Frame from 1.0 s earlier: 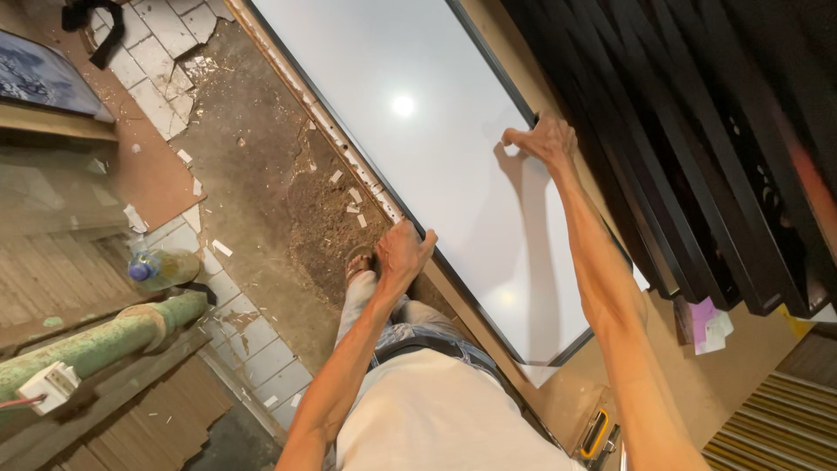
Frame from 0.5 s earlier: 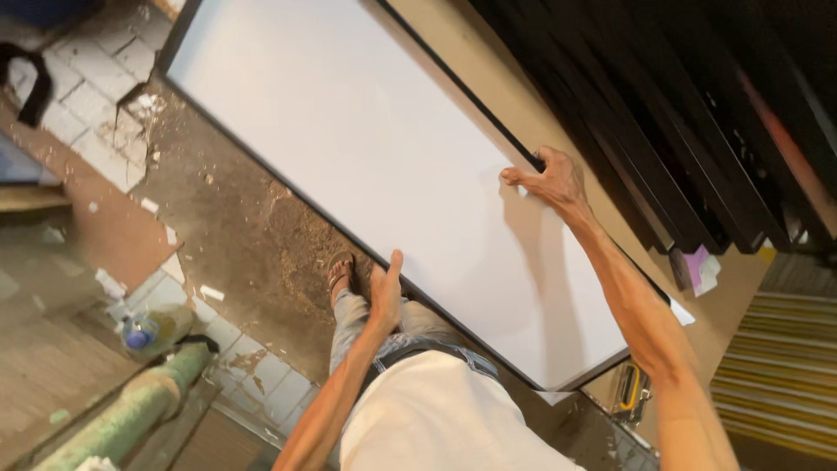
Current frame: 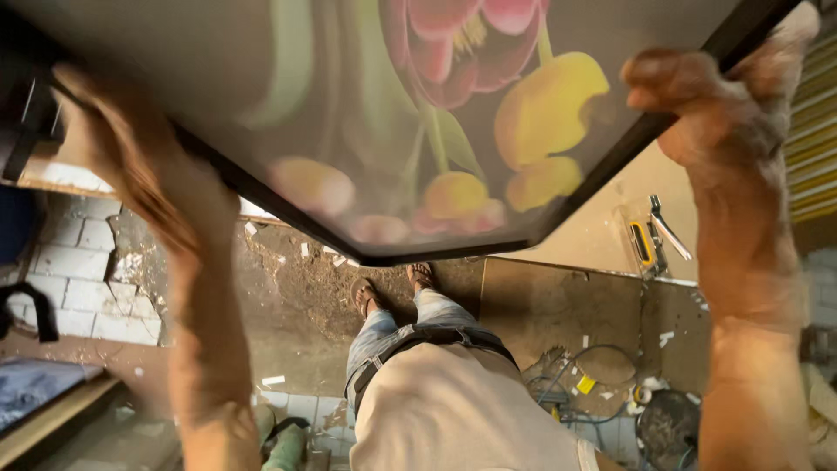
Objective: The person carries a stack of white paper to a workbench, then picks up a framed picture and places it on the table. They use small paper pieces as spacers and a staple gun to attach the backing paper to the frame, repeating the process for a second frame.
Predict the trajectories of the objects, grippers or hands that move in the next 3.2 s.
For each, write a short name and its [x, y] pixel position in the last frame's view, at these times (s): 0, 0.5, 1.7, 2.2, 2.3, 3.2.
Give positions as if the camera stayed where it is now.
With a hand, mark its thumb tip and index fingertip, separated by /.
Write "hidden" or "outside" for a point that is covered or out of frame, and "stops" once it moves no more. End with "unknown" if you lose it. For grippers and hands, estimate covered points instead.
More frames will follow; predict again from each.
black-framed tulip picture with white backing: [425, 105] [411, 152] [352, 190] [386, 173] stops
pink and white folded paper corner piece: hidden hidden [625, 120] [664, 148] [635, 156] [572, 164]
left hand: [178, 112]/[64, 38] [455, 60]/[416, 31] [465, 137]/[460, 127] [518, 133]/[515, 127] [553, 129]/[550, 136] [556, 150]/[555, 147]
right hand: [688, 26]/[697, 16] [508, 260]/[513, 271] [628, 153]/[654, 114] [669, 181]/[676, 171] [648, 194]/[650, 179] [588, 177]/[593, 164]

